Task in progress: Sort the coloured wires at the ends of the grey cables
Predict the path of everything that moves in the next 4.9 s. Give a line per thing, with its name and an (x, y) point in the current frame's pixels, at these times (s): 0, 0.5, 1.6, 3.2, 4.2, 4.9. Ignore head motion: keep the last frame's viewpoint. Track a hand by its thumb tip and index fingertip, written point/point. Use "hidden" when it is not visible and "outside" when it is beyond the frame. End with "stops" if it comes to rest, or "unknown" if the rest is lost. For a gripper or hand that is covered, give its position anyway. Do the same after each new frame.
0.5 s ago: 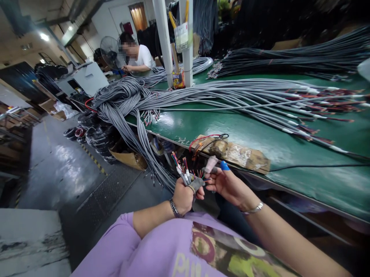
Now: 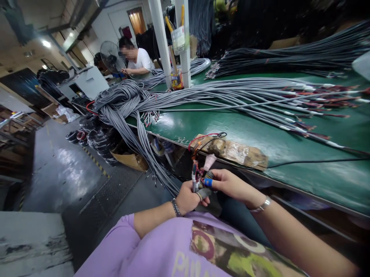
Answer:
bunch of grey cables with coloured wire ends: (197, 182) (187, 177) (180, 176) (191, 169) (189, 177) (191, 170)
left hand: (215, 191)/(208, 197) (202, 176)/(201, 187) (194, 175)/(196, 184) (209, 173)/(206, 182) (205, 180)/(203, 190) (209, 173)/(206, 182)

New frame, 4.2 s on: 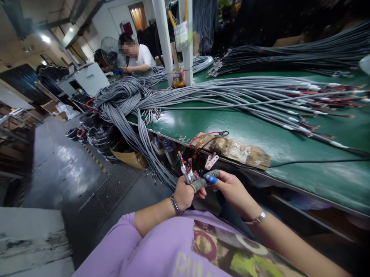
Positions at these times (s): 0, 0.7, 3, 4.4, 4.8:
left hand: (206, 179)/(204, 189) (211, 171)/(207, 181) (207, 170)/(205, 179) stops
right hand: (206, 176)/(207, 180) (216, 154)/(208, 162) unknown

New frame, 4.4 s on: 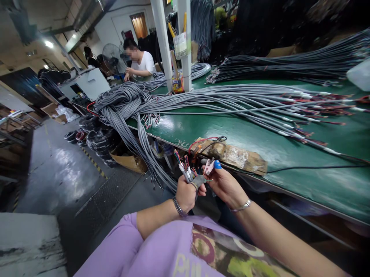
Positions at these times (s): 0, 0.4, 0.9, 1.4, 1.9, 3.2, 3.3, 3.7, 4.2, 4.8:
bunch of grey cables with coloured wire ends: (188, 174) (189, 174) (184, 177) (184, 179) (182, 175) (183, 176) (185, 178) (212, 201) (198, 189) (192, 191)
left hand: (205, 174)/(202, 182) (206, 175)/(203, 182) (200, 177)/(200, 186) (203, 183)/(202, 188) (203, 180)/(201, 177) (198, 179)/(203, 181) (202, 183)/(205, 184) (229, 228)/(226, 210) (213, 202)/(217, 195) (211, 198)/(207, 204)
right hand: (214, 161)/(208, 165) (214, 161)/(208, 166) (213, 170)/(206, 174) (206, 181)/(207, 186) (211, 165)/(207, 173) (225, 177)/(221, 178) (224, 183)/(220, 181) (220, 206)/(217, 199) (211, 203)/(212, 203) (207, 194)/(208, 194)

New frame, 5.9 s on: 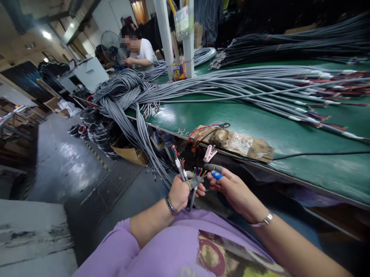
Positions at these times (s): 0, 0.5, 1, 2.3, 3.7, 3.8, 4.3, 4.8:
bunch of grey cables with coloured wire ends: (183, 172) (188, 176) (190, 176) (184, 174) (185, 161) (185, 159) (189, 158) (185, 162)
left hand: (203, 177)/(199, 184) (208, 182)/(203, 187) (210, 183)/(204, 190) (204, 179)/(200, 189) (205, 168)/(198, 174) (206, 166)/(199, 173) (211, 167)/(203, 173) (208, 168)/(201, 175)
right hand: (208, 173)/(207, 175) (199, 178)/(204, 183) (201, 178)/(204, 183) (203, 177)/(204, 182) (216, 149)/(207, 159) (217, 149)/(208, 159) (217, 144)/(205, 155) (215, 149)/(207, 158)

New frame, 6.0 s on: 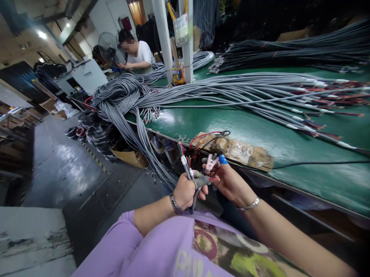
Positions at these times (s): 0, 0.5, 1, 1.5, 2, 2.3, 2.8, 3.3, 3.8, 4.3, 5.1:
bunch of grey cables with coloured wire ends: (188, 171) (185, 171) (188, 173) (187, 176) (198, 181) (188, 178) (189, 179) (183, 175) (184, 176) (186, 168) (190, 166)
left hand: (211, 177)/(203, 183) (204, 174)/(202, 180) (208, 173)/(205, 181) (207, 177)/(204, 185) (218, 194)/(209, 198) (209, 181)/(202, 189) (209, 183)/(204, 190) (202, 176)/(198, 184) (204, 178)/(200, 186) (207, 177)/(201, 182) (209, 176)/(203, 179)
right hand: (219, 154)/(208, 162) (215, 159)/(212, 165) (217, 154)/(208, 160) (224, 158)/(209, 164) (205, 187)/(206, 189) (213, 183)/(208, 181) (205, 178)/(208, 183) (208, 177)/(208, 181) (206, 176)/(208, 181) (214, 162)/(209, 169) (218, 157)/(208, 163)

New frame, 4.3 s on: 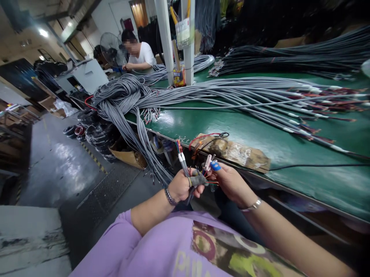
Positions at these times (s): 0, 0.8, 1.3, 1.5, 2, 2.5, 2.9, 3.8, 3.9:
right hand: (213, 162)/(208, 170) (217, 158)/(207, 164) (220, 157)/(208, 166) (221, 156)/(208, 165) (215, 159)/(209, 167) (216, 159)/(213, 168) (216, 155)/(208, 162) (218, 155)/(208, 161) (219, 155)/(208, 162)

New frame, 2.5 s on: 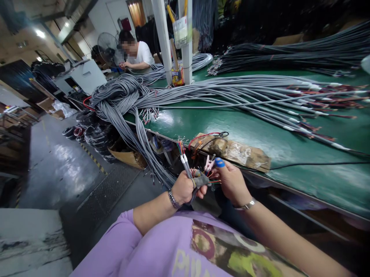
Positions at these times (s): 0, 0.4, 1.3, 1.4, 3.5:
left hand: (211, 177)/(203, 183) (212, 175)/(204, 183) (211, 176)/(204, 183) (211, 176)/(203, 183) (205, 170)/(202, 179)
right hand: (216, 159)/(213, 168) (216, 155)/(208, 162) (218, 154)/(208, 161) (219, 154)/(208, 162) (216, 156)/(202, 163)

